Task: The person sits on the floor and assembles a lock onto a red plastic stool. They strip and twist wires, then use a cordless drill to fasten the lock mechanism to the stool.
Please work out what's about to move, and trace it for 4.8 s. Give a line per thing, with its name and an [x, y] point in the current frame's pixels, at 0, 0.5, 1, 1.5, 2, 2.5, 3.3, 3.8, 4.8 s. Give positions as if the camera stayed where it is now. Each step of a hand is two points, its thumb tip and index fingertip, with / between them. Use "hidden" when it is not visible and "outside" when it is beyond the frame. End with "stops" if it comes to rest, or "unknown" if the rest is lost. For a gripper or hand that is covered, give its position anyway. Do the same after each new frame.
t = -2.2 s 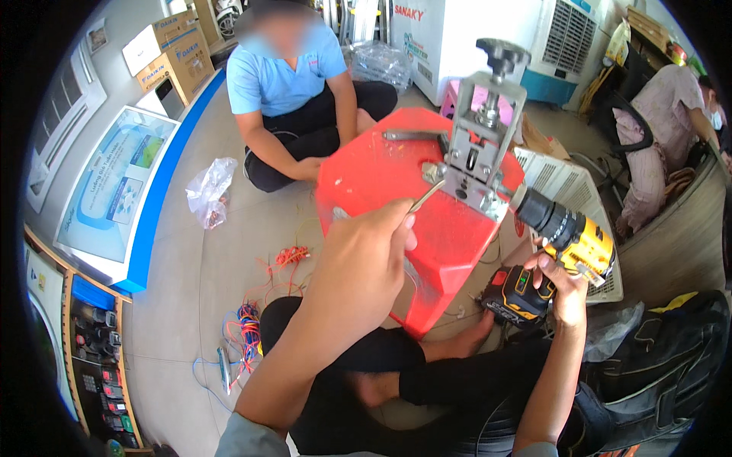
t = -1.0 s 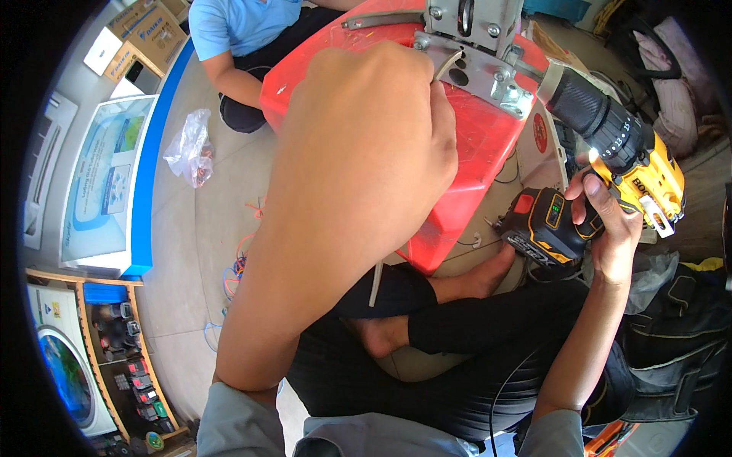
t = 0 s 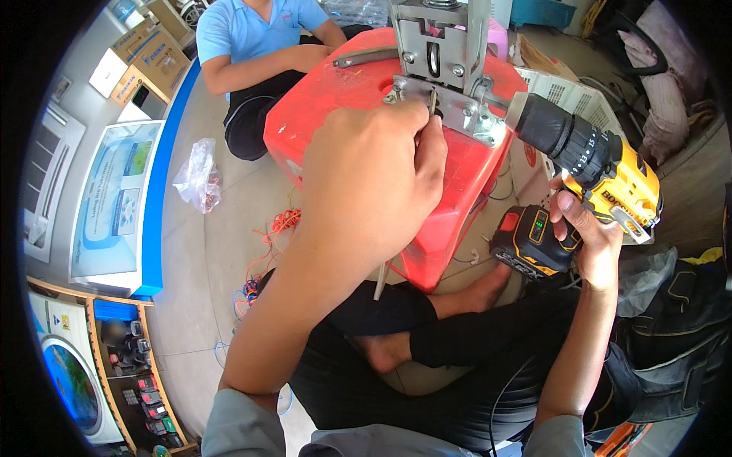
yellow and black cordless drill: [600, 181] [601, 177] [602, 181] [602, 180] [602, 180] [594, 178] [592, 167] stops
grey insulated wire: [431, 112] [419, 106] [431, 102] [431, 97] [429, 95] [408, 115] [403, 94] [404, 88] [378, 258]
left hand: [428, 123]/[411, 143] [422, 113]/[407, 132] [429, 115]/[415, 130] [426, 110]/[417, 120] [429, 107]/[417, 123] [410, 126]/[394, 156] [403, 104]/[387, 123] [403, 104]/[388, 122] [404, 101]/[393, 120]
right hand: [562, 195]/[562, 174] [558, 195]/[561, 179] [559, 198]/[564, 177] [560, 198]/[562, 183] [559, 195]/[558, 184] [549, 196]/[549, 173] [545, 197]/[547, 175] [552, 188]/[550, 181] [547, 200]/[549, 177]

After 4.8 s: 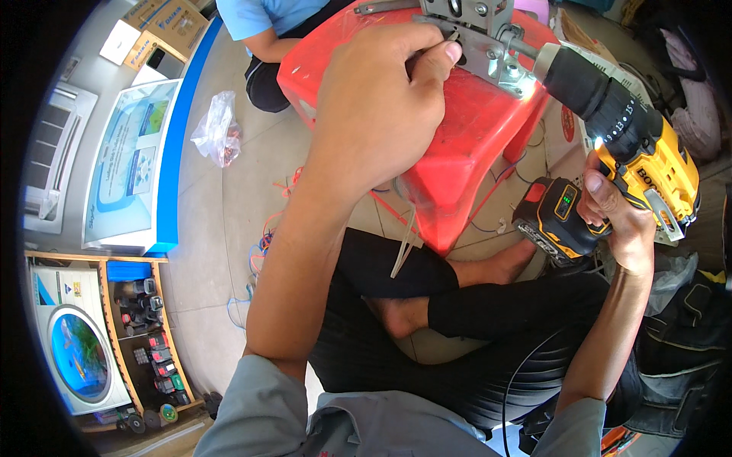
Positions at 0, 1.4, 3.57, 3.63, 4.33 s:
yellow and black cordless drill: [633, 154] [634, 159] [692, 241] [691, 240] [650, 256]
grey insulated wire: [409, 217] [413, 214] hidden hidden [436, 135]
left hand: [450, 53]/[436, 72] [468, 48]/[447, 66] [502, 84]/[479, 83] [503, 86]/[480, 84] [420, 64]/[404, 73]
right hand: [587, 179]/[590, 155] [588, 183]/[590, 165] [614, 211]/[621, 197] [615, 214]/[619, 198] [585, 235]/[604, 224]

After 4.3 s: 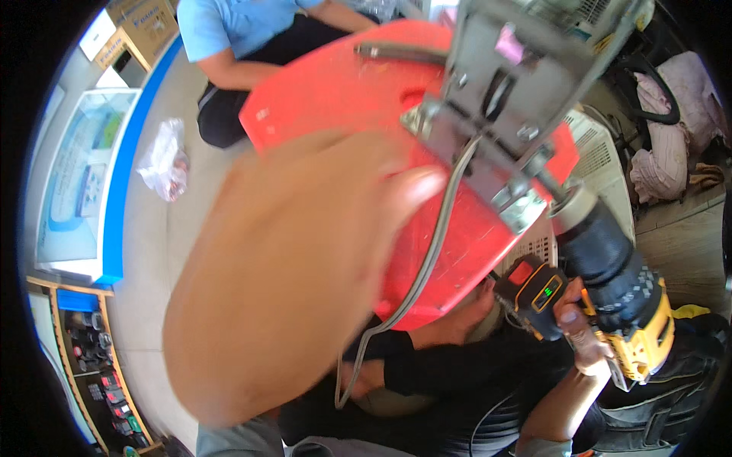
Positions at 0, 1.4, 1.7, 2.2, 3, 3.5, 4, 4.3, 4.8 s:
yellow and black cordless drill: [612, 308] [586, 272] [586, 270] [586, 268] [585, 274] [587, 294] [599, 306] stops
grey insulated wire: [421, 274] [349, 252] [326, 256] [282, 239] hidden hidden hidden hidden hidden
left hand: [411, 171]/[381, 169] [330, 382]/[327, 373] [263, 323]/[255, 310] [249, 277]/[245, 251] [256, 264]/[252, 276] [276, 289]/[266, 303] [356, 320]/[341, 324] [360, 317]/[343, 318] [360, 312]/[352, 305]
right hand: [552, 314]/[572, 301] [555, 289]/[564, 277] [557, 291]/[567, 272] [561, 288]/[566, 266] [543, 296]/[549, 278] [521, 336]/[526, 304] [495, 228]/[501, 220] [506, 245]/[512, 241] [482, 208]/[489, 208]

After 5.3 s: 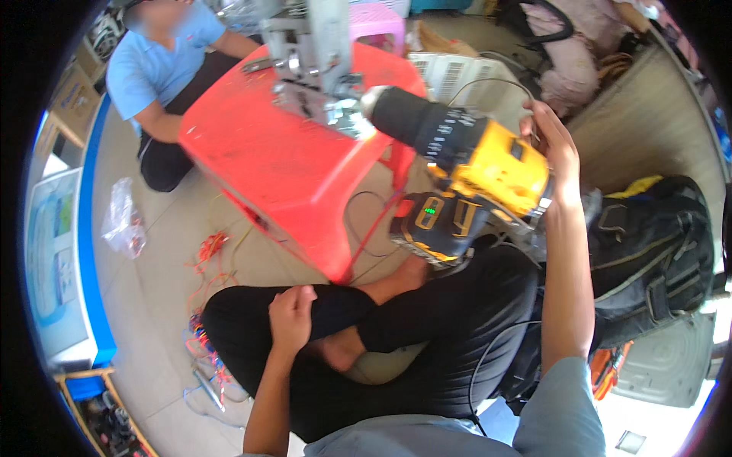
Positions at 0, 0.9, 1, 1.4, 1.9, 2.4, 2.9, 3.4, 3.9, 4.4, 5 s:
grey insulated wire: [515, 85] [455, 294] [456, 291] [459, 297] [449, 311] [389, 335] [404, 324] [382, 322] [349, 307] [332, 340] [248, 367]
grey insulated wire strand: hidden hidden hidden hidden hidden hidden hidden hidden [398, 300] [437, 313] [481, 336]
left hand: [308, 288]/[310, 297] [451, 339]/[446, 336] [454, 338]/[451, 337] [445, 339]/[442, 336] [420, 378]/[418, 367] [361, 327]/[388, 330] [365, 373]/[370, 382] [374, 363]/[369, 352] [344, 326]/[357, 320] [273, 333]/[279, 322] [130, 340]/[137, 341]
right hand: [535, 113]/[519, 114] [457, 358]/[458, 341] [450, 360]/[454, 345] [444, 353]/[452, 342] [461, 329]/[445, 319] [380, 404]/[373, 401] [396, 361]/[371, 338] [389, 325]/[382, 308] [416, 295]/[392, 285] [488, 284]/[475, 275] [615, 271]/[612, 270]

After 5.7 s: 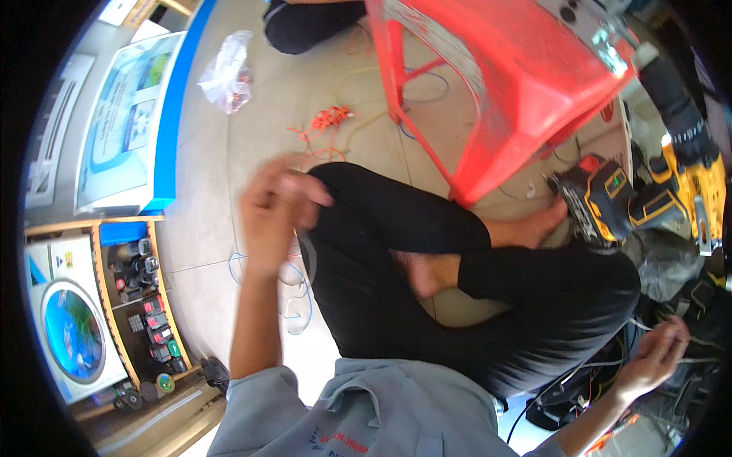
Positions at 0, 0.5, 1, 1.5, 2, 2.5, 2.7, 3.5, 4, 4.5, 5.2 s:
yellow and black cordless drill: [675, 183] [675, 183] [675, 183] [683, 197] [681, 195] [680, 187] [679, 188] [672, 182] [666, 179] [666, 176] [663, 168]
grey insulated wire: [307, 251] [487, 254] [490, 155] [515, 42] [523, 49] [526, 39] [551, 20] [551, 21] [538, 19] [549, 19] [482, 72]
grey insulated wire strand: [652, 331] [559, 319] stops
left hand: [283, 179]/[296, 165] [455, 279]/[471, 265] [477, 177]/[478, 163] [500, 44]/[484, 46] [510, 41]/[497, 43] [539, 32]/[518, 29] [559, 26]/[535, 21] [539, 29]/[526, 35] [551, 23]/[536, 29] [558, 22]/[544, 22] [470, 102]/[455, 81]
right hand: [668, 332]/[670, 320] [504, 261]/[509, 199] [604, 224]/[614, 192] [672, 246]/[678, 230] [665, 253]/[671, 212] [662, 221]/[652, 179] [660, 218]/[648, 180] [643, 181]/[647, 155] [633, 176]/[634, 158] [635, 165]/[637, 171] [634, 165]/[636, 160]

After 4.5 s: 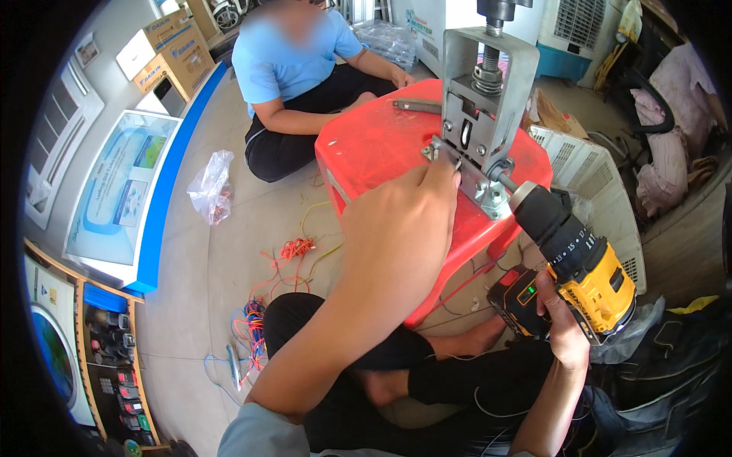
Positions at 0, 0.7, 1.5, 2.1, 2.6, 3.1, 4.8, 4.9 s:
yellow and black cordless drill: [578, 272] [576, 267] [574, 265] [568, 283] [567, 280] [569, 272] [579, 280] [578, 279]
grey insulated wire: [456, 167] [395, 235] [421, 177] hidden hidden hidden hidden hidden
grey insulated wire strand: [498, 416] [498, 416] [498, 416] [498, 416] [501, 412] [406, 398] [383, 296] [383, 294]
left hand: [447, 186]/[436, 188] [378, 269]/[366, 255] [375, 306]/[369, 314] [415, 415]/[401, 407] [476, 402]/[457, 414] [326, 288]/[349, 329] [455, 172]/[441, 158] [456, 169]/[441, 153]
right hand: [539, 277]/[543, 281] [537, 278]/[541, 272] [534, 277]/[538, 282] [536, 281]/[527, 282] [537, 272]/[528, 269] [536, 279]/[539, 269] [541, 286]/[547, 272] [541, 284]/[546, 271]

